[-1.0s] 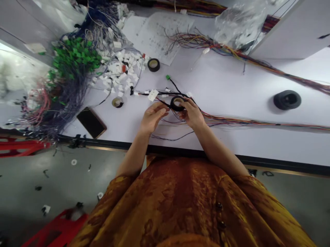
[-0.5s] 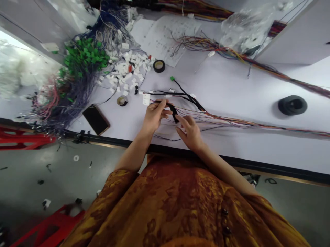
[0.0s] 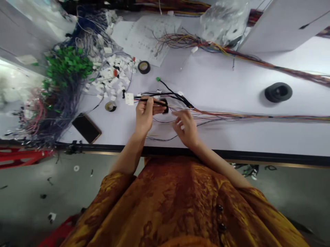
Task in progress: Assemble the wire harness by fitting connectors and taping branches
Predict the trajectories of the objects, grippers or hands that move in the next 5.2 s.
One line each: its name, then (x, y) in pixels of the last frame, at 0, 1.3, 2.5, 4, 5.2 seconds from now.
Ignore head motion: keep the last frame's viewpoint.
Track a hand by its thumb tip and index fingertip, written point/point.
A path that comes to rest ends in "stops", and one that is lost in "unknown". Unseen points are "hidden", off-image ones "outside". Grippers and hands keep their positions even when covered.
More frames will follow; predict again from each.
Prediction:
black tape roll: (164, 106) (183, 105) (179, 119) (191, 113) (230, 88)
multicolored wire harness with black taped branches: (193, 109) (196, 110) (195, 115) (196, 117) (195, 100)
left hand: (154, 97)/(157, 102) (178, 107)/(177, 111) (182, 111)/(180, 116) (185, 108)/(183, 110) (181, 111)/(182, 108)
right hand: (172, 117)/(173, 107) (185, 107)/(189, 100) (180, 117)/(176, 103) (188, 117)/(185, 108) (203, 101)/(204, 103)

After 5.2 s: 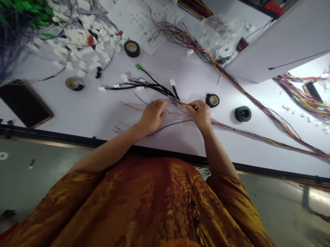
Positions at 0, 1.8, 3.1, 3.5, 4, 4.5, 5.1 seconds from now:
multicolored wire harness with black taped branches: (180, 103) (165, 109) (169, 114) (169, 113) (169, 113) (160, 114) (163, 112)
small white connector: hidden (60, 59) (101, 128) (98, 128) (99, 127) (108, 115) (109, 113)
left hand: (165, 111)/(166, 108) (72, 68)/(64, 61) (98, 127)/(102, 124) (95, 127)/(97, 125) (96, 125)/(99, 123) (103, 112)/(110, 110) (109, 113)/(111, 111)
right hand: (188, 106)/(188, 108) (128, 105)/(122, 102) (127, 110)/(128, 111) (135, 107)/(134, 106) (128, 115)/(128, 117) (120, 113)/(126, 116) (121, 113)/(124, 116)

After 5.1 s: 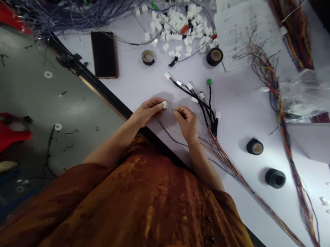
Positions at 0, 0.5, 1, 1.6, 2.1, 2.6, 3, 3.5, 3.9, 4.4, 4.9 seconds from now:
small white connector: (165, 105) (166, 108) (166, 108) (168, 112) (168, 111) (169, 112) (168, 112) (167, 109) (168, 109) (169, 112) (170, 113)
left hand: (166, 105)/(166, 104) (165, 108)/(168, 104) (167, 109)/(168, 108) (170, 113)/(170, 111) (170, 113)/(169, 111) (172, 112)/(171, 112) (170, 111)/(167, 112) (168, 107)/(169, 107) (169, 108)/(170, 109) (170, 111)/(170, 110) (171, 113)/(171, 112)
right hand: (174, 111)/(174, 115) (170, 113)/(172, 118) (171, 113)/(171, 118) (172, 114)/(173, 119) (170, 115)/(170, 119) (171, 114)/(170, 121) (173, 114)/(173, 117) stops

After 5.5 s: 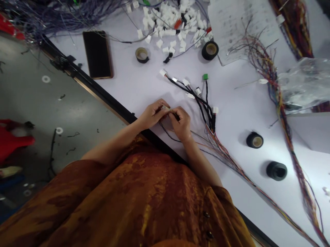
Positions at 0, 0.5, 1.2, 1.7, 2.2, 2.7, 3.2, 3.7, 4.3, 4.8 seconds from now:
small white connector: (166, 108) (165, 105) (166, 105) (167, 103) (169, 99) (170, 99) (170, 100) (169, 100) (172, 105) (174, 105)
left hand: (171, 109)/(169, 110) (168, 105)/(165, 106) (169, 105)/(166, 103) (169, 102)/(168, 101) (172, 98)/(170, 100) (171, 97)/(172, 99) (171, 95)/(170, 100) (170, 94)/(172, 99) (173, 101)/(172, 104) (174, 105)/(174, 106)
right hand: (170, 113)/(170, 117) (181, 113)/(179, 118) (167, 124)/(166, 124) (183, 105)/(185, 108) (166, 129)/(162, 130) (177, 93)/(182, 92) (176, 100)/(178, 104) (176, 105)/(177, 111) (175, 108)/(176, 114) (174, 108)/(176, 112)

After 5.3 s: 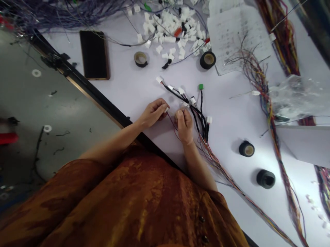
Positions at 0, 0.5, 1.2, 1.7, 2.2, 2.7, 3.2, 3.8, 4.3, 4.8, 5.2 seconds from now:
right hand: (177, 111)/(176, 118) (172, 111)/(173, 113) (172, 111)/(172, 117) (172, 113)/(172, 118) (172, 112)/(172, 117) (174, 114)/(173, 123) (173, 111)/(173, 113) (170, 112)/(170, 116) (170, 113)/(170, 116) (171, 114)/(171, 119) (170, 113)/(170, 119)

